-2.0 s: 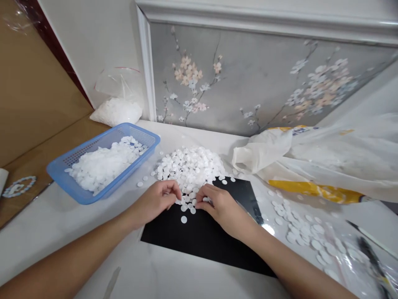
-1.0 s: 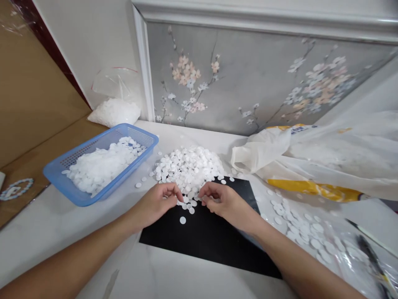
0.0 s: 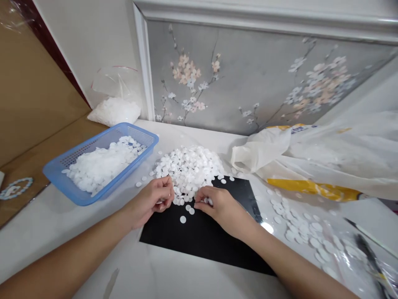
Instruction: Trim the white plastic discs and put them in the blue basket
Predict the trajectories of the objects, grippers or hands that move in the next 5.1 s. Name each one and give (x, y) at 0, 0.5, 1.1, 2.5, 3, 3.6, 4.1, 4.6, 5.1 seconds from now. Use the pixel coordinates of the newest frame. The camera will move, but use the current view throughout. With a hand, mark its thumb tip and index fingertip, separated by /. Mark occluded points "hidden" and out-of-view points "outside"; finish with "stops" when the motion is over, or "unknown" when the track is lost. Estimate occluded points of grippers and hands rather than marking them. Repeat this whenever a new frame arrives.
handful of white plastic discs: (208, 201) (213, 199) (218, 196) (214, 200) (207, 205) (223, 203) (220, 208) (212, 197) (206, 196)
left hand: (171, 199)/(165, 193) (180, 192)/(181, 200) (174, 199)/(174, 202) (176, 182)/(176, 191) (183, 201)/(181, 203) (172, 206)/(177, 212) (179, 206)/(178, 210) (171, 193)/(167, 192) (184, 203)/(181, 201)
right hand: (198, 204)/(198, 207) (210, 195)/(209, 194) (210, 198)/(214, 199) (204, 206)/(201, 206) (196, 214)/(200, 213) (214, 207)/(213, 211) (209, 218)/(216, 217) (203, 197)/(202, 202) (206, 196)/(209, 196)

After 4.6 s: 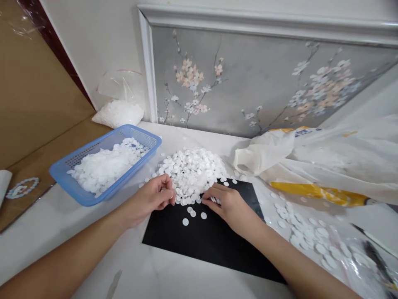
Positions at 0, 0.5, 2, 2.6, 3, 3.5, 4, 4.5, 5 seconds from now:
handful of white plastic discs: (215, 199) (209, 198) (236, 193) (218, 201) (202, 208) (210, 208) (206, 201) (202, 212) (219, 195)
handful of white plastic discs: hidden hidden (168, 198) (176, 203) (176, 213) hidden hidden hidden hidden
left hand: (174, 195)/(170, 193) (187, 204)/(184, 202) (184, 204)/(182, 205) (190, 198)/(181, 206) (189, 203)/(183, 210) (184, 199)/(177, 206) (182, 208)/(185, 213) (182, 211)/(180, 214) (178, 184)/(166, 203)
right hand: (206, 199)/(205, 204) (209, 198)/(212, 198) (228, 201)/(225, 202) (207, 207)/(210, 207) (188, 210)/(198, 211) (194, 212)/(195, 212) (203, 197)/(209, 202) (192, 211)/(190, 216) (214, 188)/(217, 189)

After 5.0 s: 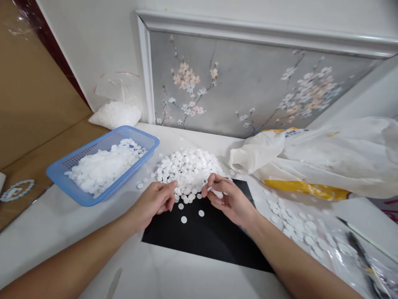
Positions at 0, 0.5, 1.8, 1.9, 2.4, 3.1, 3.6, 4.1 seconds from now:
handful of white plastic discs: (216, 193) (205, 200) (209, 200) (209, 200) (201, 213) (198, 201) (209, 196) (211, 195)
left hand: (177, 183)/(165, 202) (181, 196)/(183, 199) (175, 199)/(172, 206) (175, 200)/(172, 206) (176, 192)/(173, 190) (176, 205)/(174, 210) (175, 191)/(173, 190) (186, 200)/(187, 203)
right hand: (210, 186)/(214, 187) (196, 199)/(192, 202) (200, 203)/(201, 205) (202, 203)/(202, 203) (193, 218)/(191, 221) (197, 198)/(202, 201) (194, 198)/(193, 196) (201, 197)/(201, 200)

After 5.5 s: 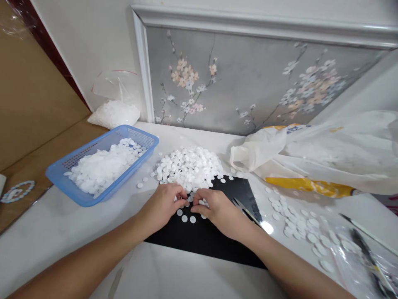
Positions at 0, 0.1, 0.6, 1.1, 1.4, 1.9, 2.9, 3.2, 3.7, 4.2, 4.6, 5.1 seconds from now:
handful of white plastic discs: (203, 203) (208, 194) (204, 200) (210, 192) (211, 194) (212, 198) (208, 202) (213, 192) (210, 199) (212, 195) (208, 195) (213, 192)
left hand: (186, 200)/(189, 203) (187, 201)/(188, 205) (183, 191)/(176, 193) (190, 203)/(190, 205) (188, 202)/(188, 209) (182, 198)/(176, 199) (182, 214)/(182, 214) (179, 212)/(175, 213) (184, 198)/(180, 202) (176, 195)/(180, 198) (179, 209)/(174, 209) (183, 203)/(182, 204)
right hand: (194, 205)/(197, 208) (199, 197)/(200, 199) (194, 202)/(193, 205) (196, 196)/(197, 198) (196, 196)/(194, 202) (200, 203)/(200, 206) (198, 205)/(202, 208) (202, 194)/(202, 197) (196, 202)/(200, 207) (197, 195)/(196, 200) (197, 195)/(202, 199) (201, 195)/(201, 196)

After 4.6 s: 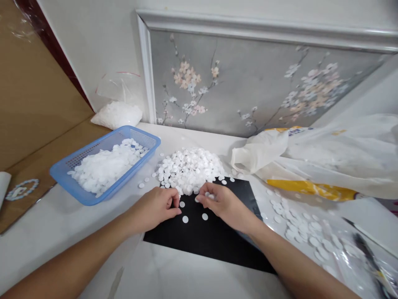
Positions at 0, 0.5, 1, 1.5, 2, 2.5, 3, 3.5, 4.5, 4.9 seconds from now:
handful of white plastic discs: (210, 195) (215, 193) (219, 183) (217, 192) (223, 197) (220, 195) (248, 201) hidden hidden hidden
left hand: (181, 209)/(175, 209) (184, 203)/(183, 205) (176, 194)/(170, 193) (177, 196)/(175, 199) (177, 200)/(177, 201) (178, 204)/(178, 205) (174, 204)/(171, 201) (174, 208)/(171, 206) (169, 195)/(167, 196) (105, 159)/(108, 162)
right hand: (198, 195)/(204, 200) (202, 196)/(202, 196) (216, 178)/(222, 184) (207, 192)/(209, 196) (213, 205)/(216, 205) (208, 196)/(216, 195) (230, 205)/(233, 205) (235, 213)/(243, 219) (125, 130)/(121, 137) (169, 175)/(168, 182)

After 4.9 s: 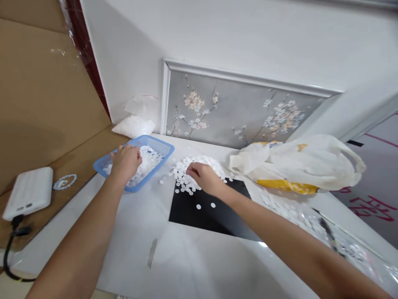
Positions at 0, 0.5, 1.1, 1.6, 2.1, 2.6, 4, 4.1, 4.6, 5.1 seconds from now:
metal thread snips: hidden hidden (246, 191) (219, 202) (219, 207) (219, 207) (251, 191) (247, 195) (249, 198) (251, 202)
white plastic disc: (198, 207) (198, 207) (205, 204) (212, 201) (213, 208) (214, 209) (214, 205) hidden hidden hidden
left hand: (138, 157)/(139, 159) (194, 193)/(196, 197) (217, 197)/(213, 200) (215, 196)/(213, 195) (216, 203)/(215, 196) (216, 204)/(216, 196) (217, 191)/(218, 197) (219, 197)/(217, 198) (194, 175)/(193, 176) (180, 183)/(182, 185)
right hand: (188, 170)/(186, 176) (220, 190)/(216, 193) (241, 188)/(232, 187) (226, 203)/(215, 191) (225, 207)/(214, 198) (226, 208)/(214, 200) (253, 191)/(247, 189) (247, 193)/(245, 191) (233, 194)/(227, 195) (244, 195)/(250, 199)

